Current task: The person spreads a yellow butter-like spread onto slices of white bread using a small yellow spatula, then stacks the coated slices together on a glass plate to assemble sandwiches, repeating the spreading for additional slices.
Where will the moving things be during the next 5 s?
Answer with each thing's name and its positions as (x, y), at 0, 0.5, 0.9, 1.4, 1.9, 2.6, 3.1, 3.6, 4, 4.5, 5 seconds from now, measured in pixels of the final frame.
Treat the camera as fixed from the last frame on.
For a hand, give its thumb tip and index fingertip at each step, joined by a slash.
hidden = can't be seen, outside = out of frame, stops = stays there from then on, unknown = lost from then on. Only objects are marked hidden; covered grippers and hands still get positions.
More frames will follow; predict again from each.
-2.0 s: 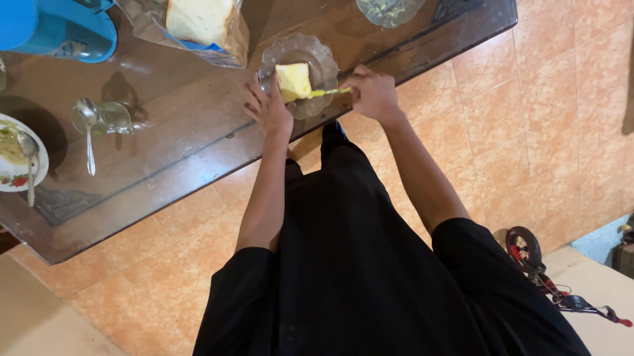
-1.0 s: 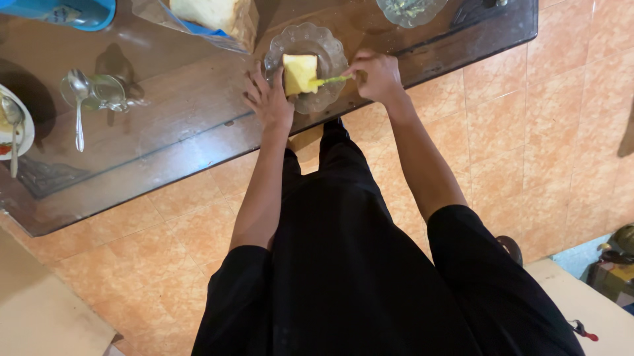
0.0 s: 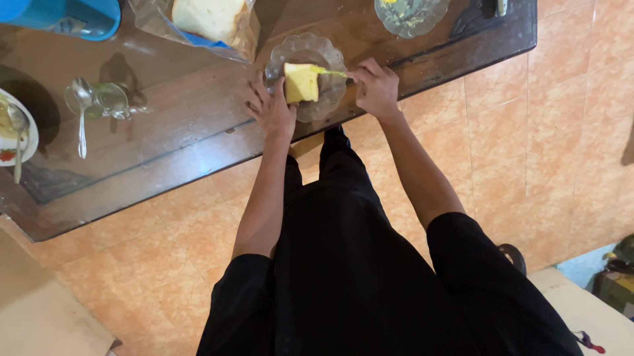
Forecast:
small yellow spatula: (333, 72) (330, 70) (326, 71) (342, 79) (345, 79) (335, 69) (339, 72) (340, 67) (334, 71) (335, 76) (330, 78)
left hand: (296, 107)/(281, 79) (295, 103)/(281, 75) (297, 106)/(281, 74) (304, 106)/(292, 70) (310, 104)/(295, 66) (308, 102)/(286, 64) (308, 102)/(290, 69) (308, 102)/(288, 69) (306, 103)/(288, 70) (299, 105)/(289, 77) (298, 105)/(284, 80)
right hand: (362, 80)/(350, 76) (354, 76)/(346, 74) (351, 79)/(340, 74) (364, 90)/(357, 84) (368, 89)/(359, 84) (358, 75)/(349, 70) (362, 74)/(353, 74) (361, 72)/(353, 67) (344, 76)/(334, 69) (348, 79)/(335, 75) (348, 79)/(332, 76)

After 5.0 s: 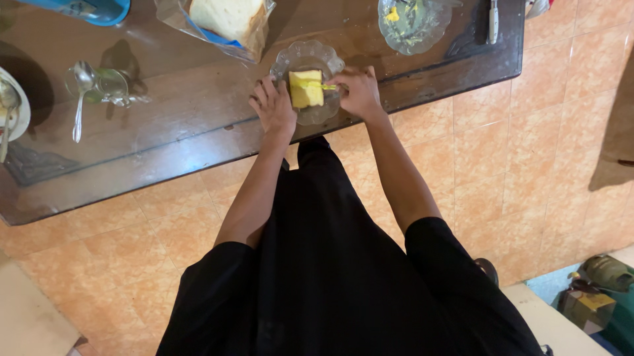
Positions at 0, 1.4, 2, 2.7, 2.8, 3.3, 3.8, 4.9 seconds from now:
small yellow spatula: (326, 87) (309, 84) (314, 91) (322, 85) (330, 84) (337, 86) (304, 68) (304, 65)
bread slice coated in yellow spread: (306, 89) (306, 89) (306, 89) (290, 89) (295, 90) (305, 83) (287, 73) (287, 73)
left hand: (292, 110)/(281, 84) (297, 104)/(287, 93) (296, 111)/(292, 108) (311, 100)/(303, 93) (324, 101)/(315, 93) (328, 104)/(318, 94) (285, 108)/(273, 85) (282, 105)/(272, 81)
right hand: (343, 89)/(328, 85) (325, 93)/(320, 84) (326, 102)/(324, 95) (343, 95)/(341, 88) (350, 94)/(348, 86) (354, 95)/(351, 88) (323, 78)/(315, 68) (321, 71)/(309, 65)

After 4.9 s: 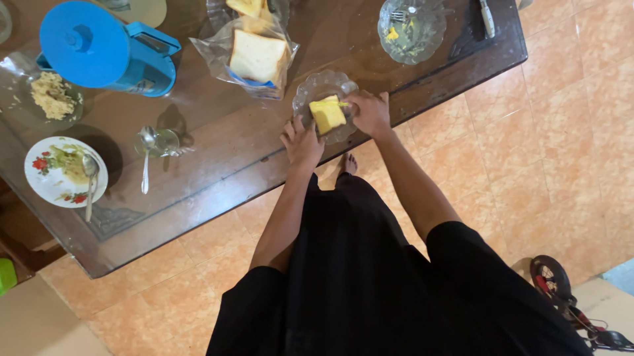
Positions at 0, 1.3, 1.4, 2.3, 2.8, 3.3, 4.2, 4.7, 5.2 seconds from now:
small yellow spatula: (341, 104) (338, 101) (340, 100) (349, 103) (360, 88) (370, 92) (348, 114) (338, 97) (325, 97)
bread slice coated in yellow spread: (327, 115) (328, 112) (329, 113) (340, 119) (370, 137) (355, 121) (326, 106) stops
left hand: (324, 141)/(313, 122) (325, 127)/(313, 115) (324, 125)/(313, 113) (342, 133)/(326, 114) (371, 155)/(342, 130) (372, 140)/(366, 126) (329, 131)/(313, 120) (329, 131)/(313, 121) (328, 122)/(309, 111)
right hand: (356, 106)/(345, 103) (344, 117)/(349, 116) (345, 119)/(347, 119) (355, 119)/(358, 113) (369, 103)/(366, 99) (379, 109)/(376, 104) (362, 113)/(357, 110) (359, 100)/(344, 96) (340, 106)/(342, 105)

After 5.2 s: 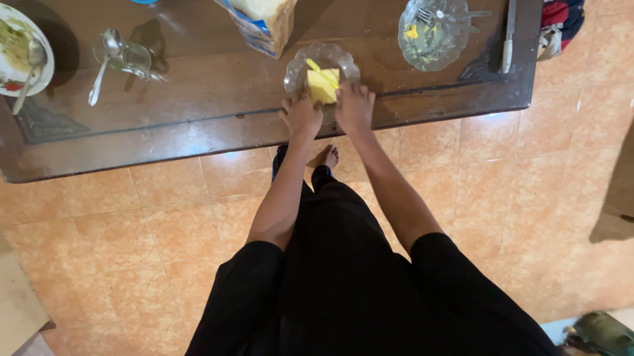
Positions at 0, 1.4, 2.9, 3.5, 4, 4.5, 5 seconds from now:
small yellow spatula: (326, 77) (490, 91) (384, 96) (367, 100) (353, 85) (355, 106) (364, 93)
bread slice coated in yellow spread: (323, 86) (427, 189) (334, 111) (328, 106) (342, 167) stops
white bread slice: (262, 6) (262, 6) (262, 6) (262, 6) (262, 6) (314, 17) (324, 23)
left hand: (320, 104)/(305, 86) (430, 213)/(418, 223) (337, 119)/(323, 81) (338, 116)/(325, 79) (322, 78)/(311, 48) (297, 11)/(290, 1) (345, 60)/(296, 18)
right hand: (338, 92)/(341, 91) (469, 132)/(450, 137) (397, 113)/(390, 115) (375, 114)/(374, 117) (361, 103)/(366, 101) (370, 112)/(363, 102) (373, 100)/(375, 90)

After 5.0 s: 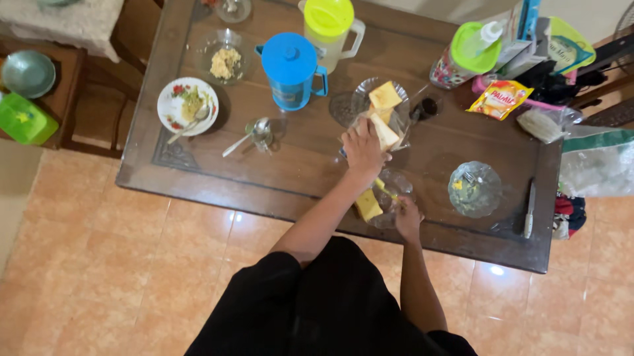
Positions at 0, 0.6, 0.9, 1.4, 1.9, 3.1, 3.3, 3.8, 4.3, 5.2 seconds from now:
small yellow spatula: (389, 193) (420, 161) (425, 131) (432, 132) (432, 132) (415, 123) (426, 120) (476, 163) (485, 228) (482, 231)
white bread slice: (383, 132) (382, 137) (375, 135) (378, 139) (378, 147) (377, 162) (380, 160) (404, 153) (438, 196) (445, 223)
left hand: (388, 159)/(367, 122) (391, 159)/(364, 123) (378, 155)/(357, 126) (371, 133)/(358, 130) (373, 129)/(358, 131) (375, 155)/(365, 142) (373, 154)/(368, 141) (408, 145)/(402, 132) (434, 200)/(436, 186) (446, 223)/(438, 205)
right hand: (394, 199)/(398, 194) (411, 173)/(408, 173) (388, 141)/(402, 148) (397, 151)/(414, 148) (398, 150)/(412, 147) (390, 145)/(408, 142) (390, 147)/(411, 142) (423, 166)/(445, 172) (440, 224)/(451, 234) (487, 248)/(487, 238)

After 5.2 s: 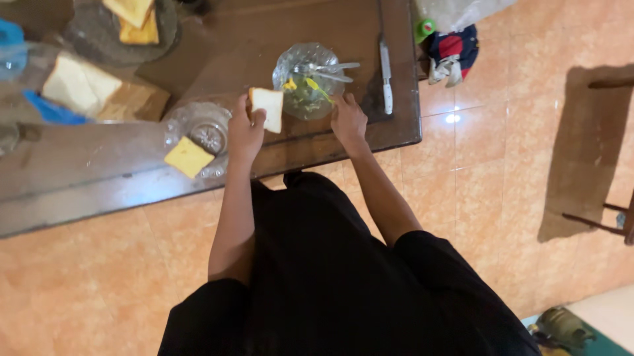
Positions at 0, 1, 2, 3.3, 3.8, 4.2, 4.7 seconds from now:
small yellow spatula: (323, 93) (318, 81) (322, 88) (327, 102) (320, 90) (274, 93) (223, 64)
white bread slice: (266, 109) (289, 117) (289, 115) (267, 105) (286, 70) (227, 27) (179, 29)
left hand: (262, 110)/(247, 94) (284, 120)/(275, 105) (285, 119)/(275, 104) (260, 111)/(247, 97) (277, 98)/(253, 75) (223, 70)/(186, 37) (166, 70)/(137, 28)
right hand: (336, 109)/(331, 98) (340, 85)/(334, 81) (340, 86)/(333, 85) (342, 114)/(337, 107) (340, 114)/(340, 101) (301, 118)/(296, 101) (258, 107)/(247, 87)

